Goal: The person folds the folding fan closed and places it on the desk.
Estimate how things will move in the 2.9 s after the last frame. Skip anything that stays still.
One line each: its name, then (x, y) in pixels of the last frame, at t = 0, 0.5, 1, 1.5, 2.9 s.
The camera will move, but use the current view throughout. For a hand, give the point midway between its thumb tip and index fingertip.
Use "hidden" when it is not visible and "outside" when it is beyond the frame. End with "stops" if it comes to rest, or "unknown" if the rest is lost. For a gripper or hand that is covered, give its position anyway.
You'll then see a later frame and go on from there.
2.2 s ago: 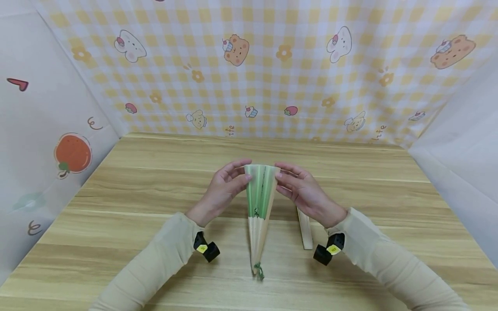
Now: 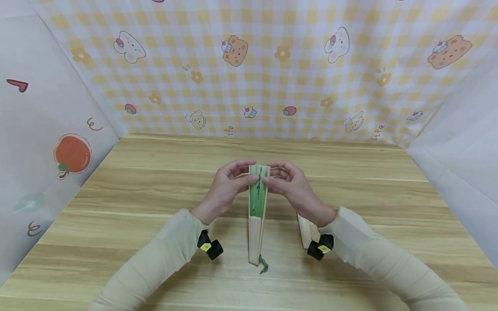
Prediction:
left hand: (253, 170) (255, 165) (256, 160) (255, 165) (250, 173)
right hand: (263, 173) (262, 167) (260, 161) (258, 167) (258, 172)

